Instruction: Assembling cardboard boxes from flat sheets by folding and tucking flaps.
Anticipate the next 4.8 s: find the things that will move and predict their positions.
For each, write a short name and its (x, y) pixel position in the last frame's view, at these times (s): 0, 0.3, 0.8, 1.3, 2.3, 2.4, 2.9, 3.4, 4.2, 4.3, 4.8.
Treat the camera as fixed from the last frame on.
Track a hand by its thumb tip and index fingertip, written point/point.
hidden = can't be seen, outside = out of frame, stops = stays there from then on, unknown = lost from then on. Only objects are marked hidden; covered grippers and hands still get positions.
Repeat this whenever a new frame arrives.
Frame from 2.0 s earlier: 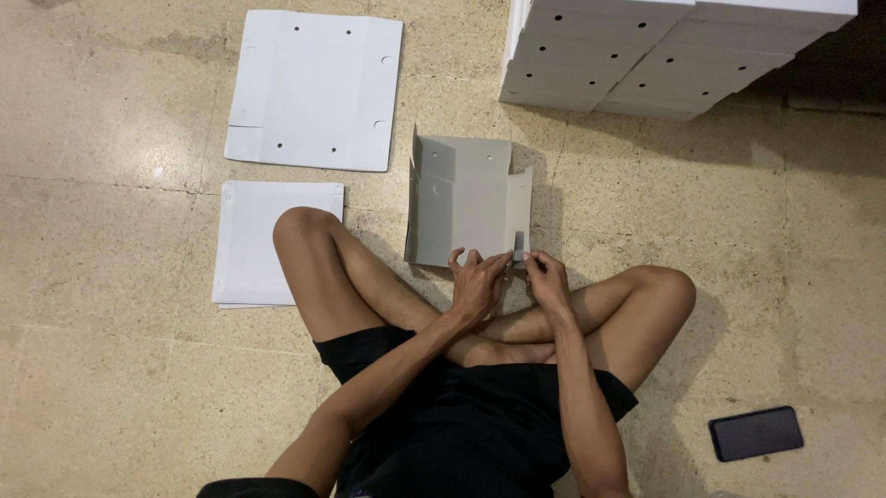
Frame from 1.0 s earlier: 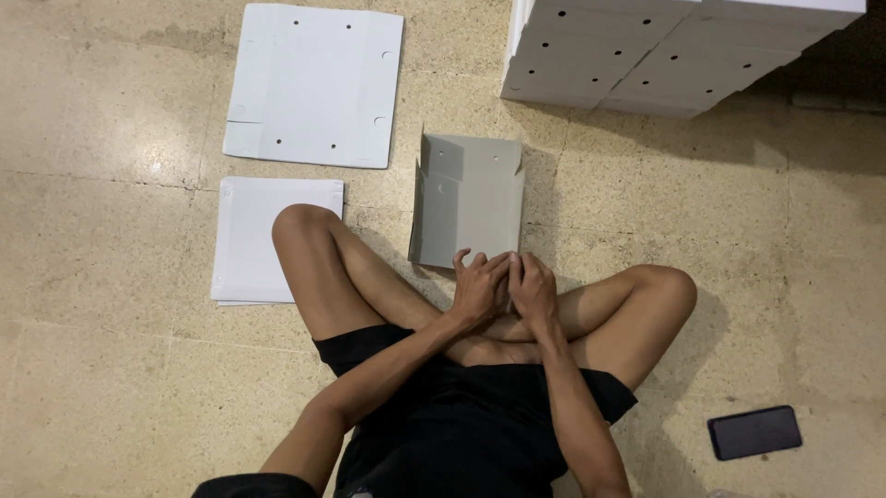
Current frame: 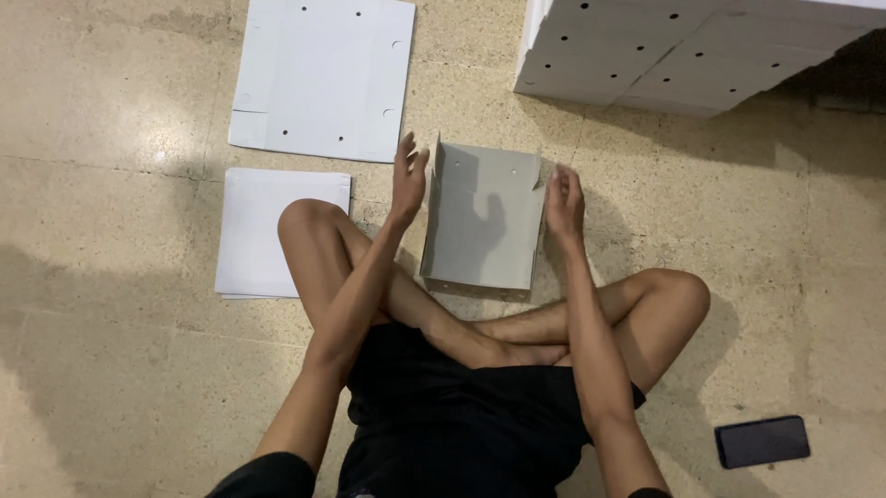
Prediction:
grey and white cardboard box: (483, 223) (483, 219) (482, 226) (480, 243) stops
left hand: (427, 150)/(411, 135) (440, 126)/(452, 125) (442, 159)/(447, 153) (441, 195)/(450, 173) (449, 194)/(448, 182) (450, 194)/(449, 182) (454, 201)/(448, 184) stops
right hand: (555, 171)/(558, 167) (549, 132)/(529, 140) (543, 167)/(534, 170) (531, 217)/(535, 181) (519, 206)/(525, 198) stops

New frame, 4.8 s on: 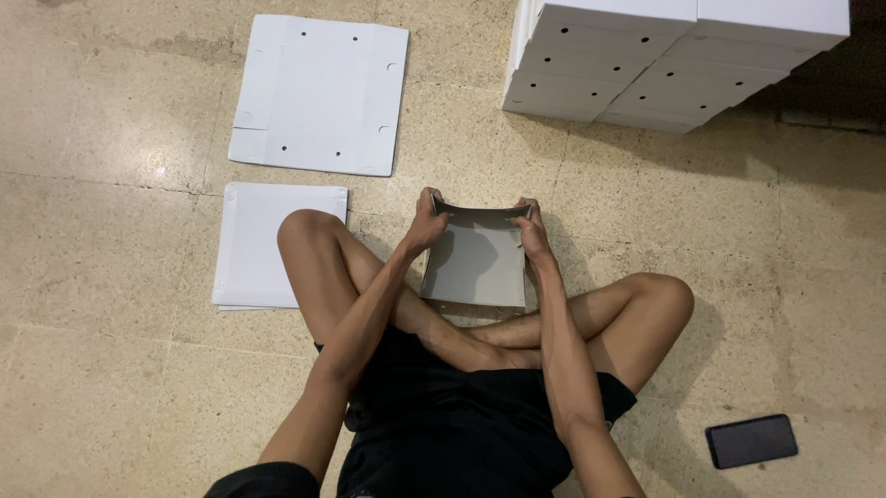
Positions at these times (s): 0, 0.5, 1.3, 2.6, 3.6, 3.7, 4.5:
left hand: (448, 216)/(442, 200) (448, 216)/(442, 200) (447, 216)/(442, 200) (527, 213)/(525, 205) (532, 216)/(530, 208) (530, 217)/(531, 210) (516, 214)/(521, 217)
right hand: (511, 220)/(513, 210) (511, 221)/(514, 211) (511, 222)/(514, 212) (534, 200)/(525, 188) (540, 207)/(528, 194) (538, 206)/(527, 194) (541, 216)/(537, 228)

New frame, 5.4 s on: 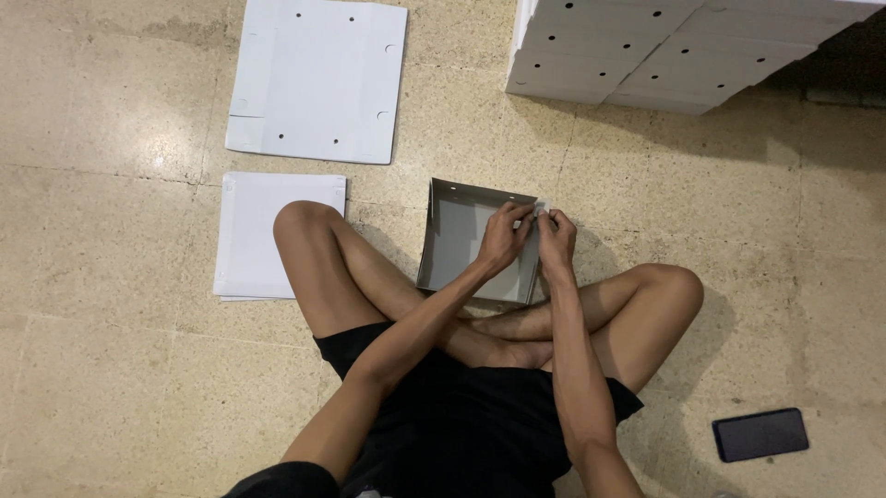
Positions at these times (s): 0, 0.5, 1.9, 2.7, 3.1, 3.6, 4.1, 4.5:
grey and white cardboard box: (479, 245) (475, 242) (477, 226) (470, 222) (471, 219) (468, 210) stops
left hand: (528, 215)/(534, 207) (530, 219)/(532, 202) (453, 282)/(460, 288) (510, 285)/(513, 265) (510, 280)/(512, 265) (497, 269)/(506, 261) (499, 269)/(510, 259) (503, 274)/(513, 262)
right hand: (544, 211)/(538, 221) (549, 207)/(535, 208) (544, 233)/(544, 222) (511, 269)/(512, 271) (512, 263)/(512, 267) stops

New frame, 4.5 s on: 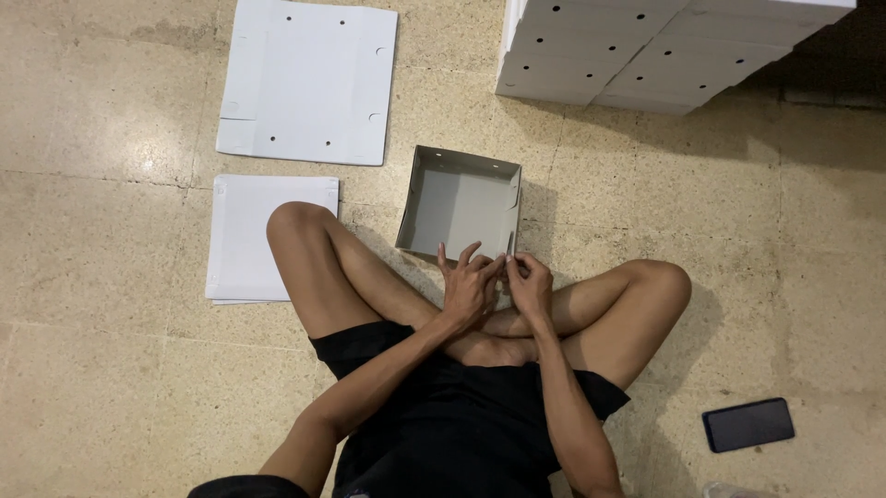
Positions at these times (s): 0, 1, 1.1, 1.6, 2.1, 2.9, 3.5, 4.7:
grey and white cardboard box: (461, 208) (479, 224) (480, 224) (479, 235) stops
left hand: (494, 270)/(504, 259) (437, 247)/(426, 228) (433, 249)/(421, 234) (416, 263)/(412, 268) (416, 251)/(414, 264) (421, 256)/(415, 266) (424, 261)/(414, 266) (420, 253)/(417, 267)
right hand: (510, 259)/(505, 261) (522, 263)/(527, 277) (524, 263)/(530, 278) (524, 277)/(532, 296) (525, 274)/(533, 282) (523, 277)/(532, 280) (519, 277)/(534, 278) (528, 274)/(532, 292)

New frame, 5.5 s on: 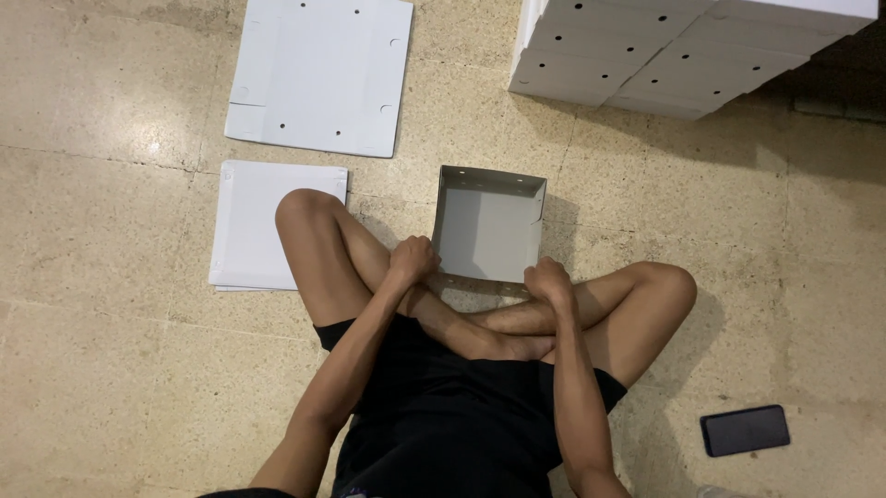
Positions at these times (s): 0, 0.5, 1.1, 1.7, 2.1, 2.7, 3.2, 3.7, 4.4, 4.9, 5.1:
left hand: (428, 250)/(422, 261) (429, 250)/(422, 262) (442, 255)/(423, 255) (441, 181)/(442, 188) (440, 185)/(442, 189) (440, 183)/(443, 189) (438, 185)/(441, 191) (447, 186)/(444, 194) (440, 191)/(443, 199) stops
right hand: (531, 271)/(538, 279) (530, 272)/(540, 278) (529, 264)/(544, 270) (545, 188)/(539, 204) (540, 189)/(535, 204) (542, 190)/(537, 203) (541, 189)/(538, 203) (536, 191)/(551, 191) (540, 193)/(535, 207) stops

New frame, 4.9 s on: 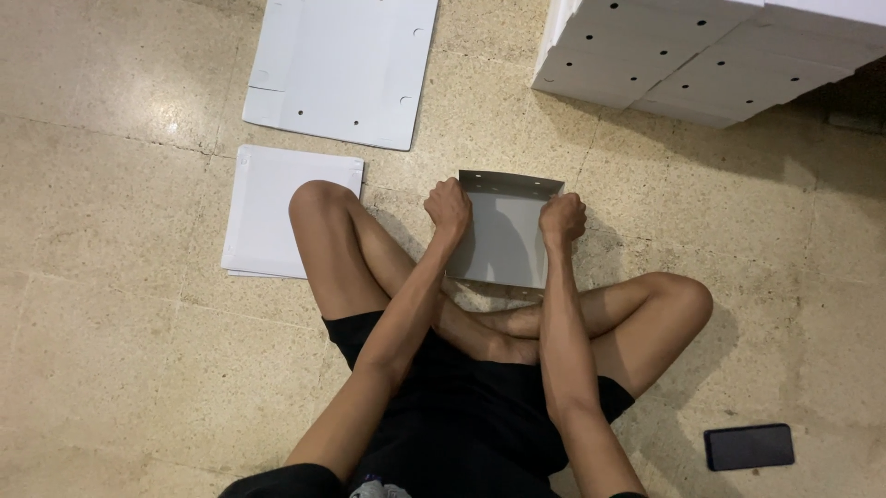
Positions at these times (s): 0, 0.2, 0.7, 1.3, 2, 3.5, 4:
left hand: (455, 192)/(456, 198) (455, 193)/(456, 197) (470, 184)/(447, 175) (439, 272)/(431, 280) (441, 264)/(429, 265) (437, 262)/(430, 266) (450, 241)/(433, 257)
right hand: (556, 198)/(555, 211) (556, 198)/(554, 210) (547, 198)/(572, 196) (543, 292)/(559, 290) (542, 289)/(552, 300) (536, 286)/(553, 284) (537, 262)/(552, 274)

